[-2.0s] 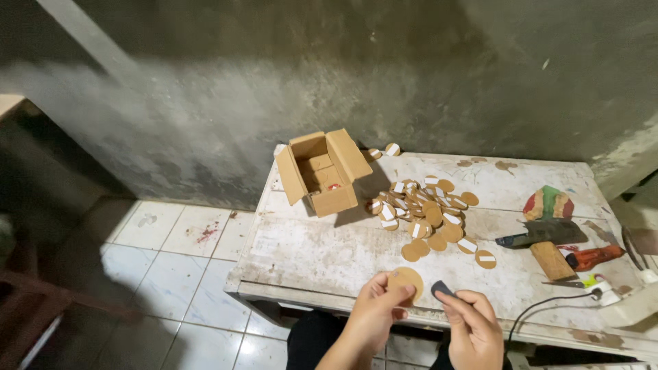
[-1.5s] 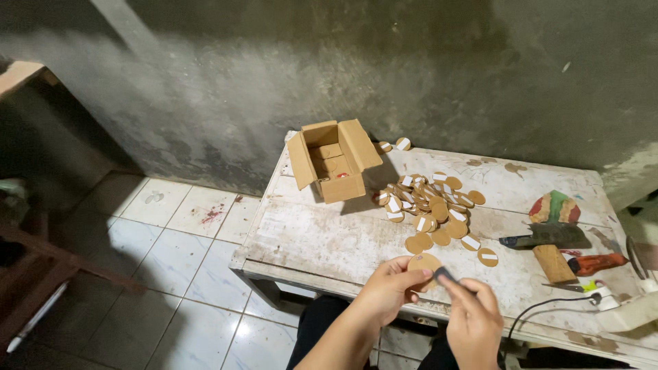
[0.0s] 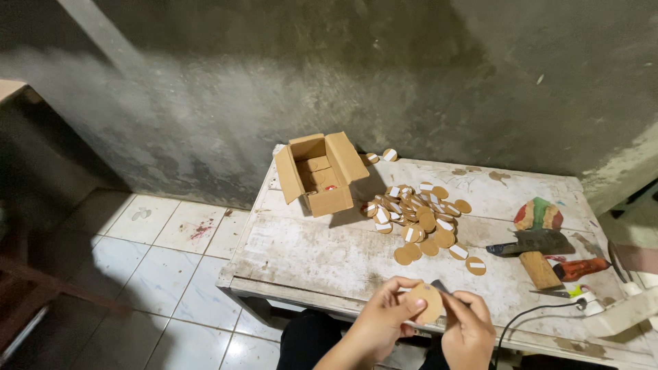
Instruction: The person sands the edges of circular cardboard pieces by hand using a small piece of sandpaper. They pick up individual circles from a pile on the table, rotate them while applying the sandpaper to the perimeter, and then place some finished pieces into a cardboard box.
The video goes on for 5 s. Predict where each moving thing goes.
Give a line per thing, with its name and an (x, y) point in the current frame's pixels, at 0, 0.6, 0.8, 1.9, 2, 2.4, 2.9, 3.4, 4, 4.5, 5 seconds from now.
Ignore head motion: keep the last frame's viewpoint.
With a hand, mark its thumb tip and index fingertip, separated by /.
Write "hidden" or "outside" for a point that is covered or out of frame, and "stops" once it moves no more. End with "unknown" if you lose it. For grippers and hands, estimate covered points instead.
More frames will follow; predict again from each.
round brown cardboard disc: (425, 303) (408, 294) (408, 293) (401, 290) (399, 285) (404, 286) (402, 285) (397, 287) (398, 289) (403, 291) (405, 296)
small dark piece of sandpaper: (439, 288) (433, 287) (444, 287) (430, 289) (423, 294) (420, 290) (418, 296) (421, 298) (423, 284) (424, 290) (418, 298)
left hand: (424, 299)/(420, 288) (411, 291)/(407, 278) (408, 289)/(405, 276) (403, 286)/(401, 273) (400, 279)/(400, 269) (407, 283)/(410, 269) (406, 281)/(394, 272) (396, 280)/(396, 269) (398, 283)/(401, 271) (406, 282)/(400, 276) (405, 286)/(402, 279)
right hand: (450, 303)/(442, 291) (436, 303)/(431, 290) (446, 304)/(444, 290) (436, 302)/(426, 292) (429, 305)/(418, 297) (429, 302)/(417, 293) (428, 309)/(414, 298) (434, 312)/(418, 299) (438, 305)/(422, 286) (435, 305)/(423, 291) (431, 309)/(417, 299)

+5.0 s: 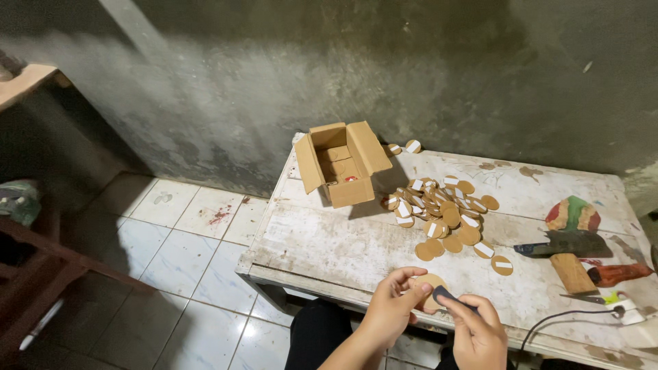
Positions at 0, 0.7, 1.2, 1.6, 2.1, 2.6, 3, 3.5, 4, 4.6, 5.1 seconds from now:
round brown cardboard disc: (429, 293) (421, 291) (419, 291) (431, 288) (428, 288) (428, 290) (427, 298) (428, 294) (446, 270) (441, 284) (432, 288)
small dark piece of sandpaper: (443, 296) (438, 296) (450, 296) (450, 297) (450, 288) (444, 297) (452, 283) (449, 292) (479, 276) (469, 273) (453, 295)
left hand: (429, 283)/(426, 275) (422, 282)/(421, 273) (419, 283)/(420, 271) (433, 289)/(424, 266) (430, 290)/(426, 268) (429, 293)/(427, 269) (427, 301)/(426, 275) (429, 296)/(425, 270) (448, 271)/(433, 260) (437, 281)/(434, 270) (432, 285)/(430, 273)
right hand: (456, 307)/(442, 297) (450, 306)/(436, 296) (458, 306)/(447, 297) (460, 309)/(447, 298) (457, 305)/(446, 291) (454, 310)/(439, 300) (462, 301)/(449, 285) (457, 306)/(446, 294) (482, 299)/(477, 277) (476, 293)/(467, 276) (464, 315)/(448, 300)

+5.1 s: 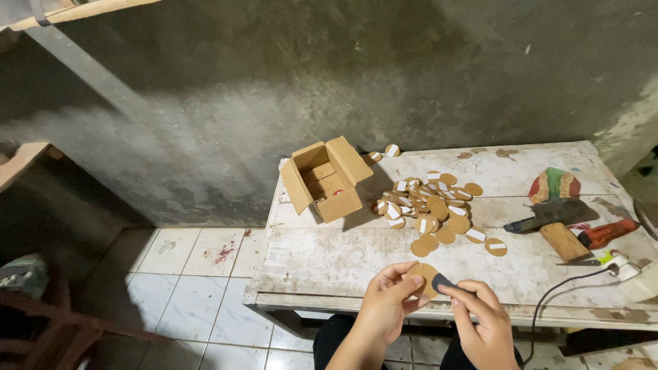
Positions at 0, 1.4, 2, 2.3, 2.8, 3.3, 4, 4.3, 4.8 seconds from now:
round brown cardboard disc: (423, 281) (434, 299) (432, 302) (429, 301) (422, 294) (424, 299) (423, 302) (433, 309) (433, 314)
left hand: (421, 277)/(418, 267) (433, 293)/(435, 280) (430, 296)/(433, 280) (428, 294)/(417, 275) (421, 285)/(414, 278) (423, 293)/(405, 278) (425, 292)/(414, 290) (434, 303)/(423, 292) (434, 306)/(423, 298)

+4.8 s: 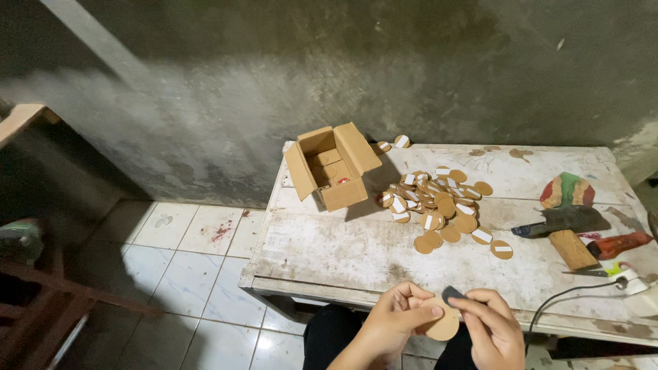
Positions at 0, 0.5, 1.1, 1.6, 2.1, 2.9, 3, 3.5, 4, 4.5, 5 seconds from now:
round brown cardboard disc: (439, 319) (434, 312) (428, 305) (437, 316) (426, 306) (426, 298) (427, 300) (434, 297) (430, 296) (424, 293) (427, 300)
small dark piece of sandpaper: (452, 296) (452, 302) (451, 307) (452, 300) (450, 309) (445, 302) (448, 296) (455, 302) (464, 277) (446, 288) (449, 295)
left hand: (440, 311)/(429, 300) (435, 301)/(423, 294) (429, 295)/(415, 288) (439, 308)/(430, 298) (429, 294)/(423, 286) (433, 295)/(412, 270) (436, 297)/(415, 279) (438, 292)/(433, 273) (437, 291)/(432, 284) (429, 286)/(434, 283) (431, 295)/(419, 284)
right hand: (467, 308)/(451, 300) (466, 315)/(449, 307) (462, 319)/(449, 311) (467, 312)/(451, 304) (464, 322)/(448, 314) (459, 310)/(442, 306) (462, 309)/(447, 299) (466, 314)/(453, 305) (472, 292)/(464, 282) (458, 300)/(446, 289) (459, 305)/(446, 301)

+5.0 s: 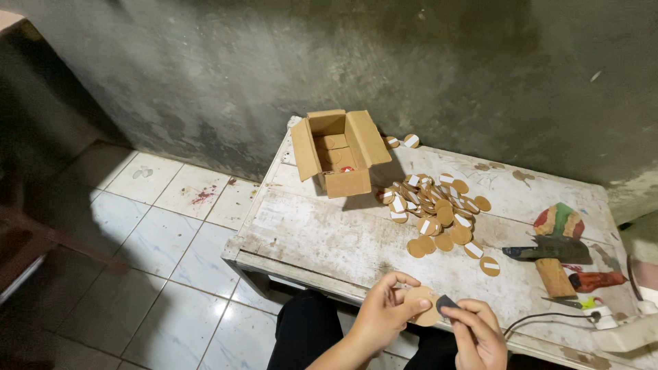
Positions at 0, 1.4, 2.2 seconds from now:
round brown cardboard disc: (423, 306) (414, 269) (426, 299)
small dark piece of sandpaper: (446, 305) (448, 282) (457, 290)
left hand: (428, 301)/(417, 288) (422, 275)/(403, 251) (431, 293)/(432, 286)
right hand: (455, 317)/(443, 310) (455, 298)/(445, 286) (464, 306)/(453, 292)

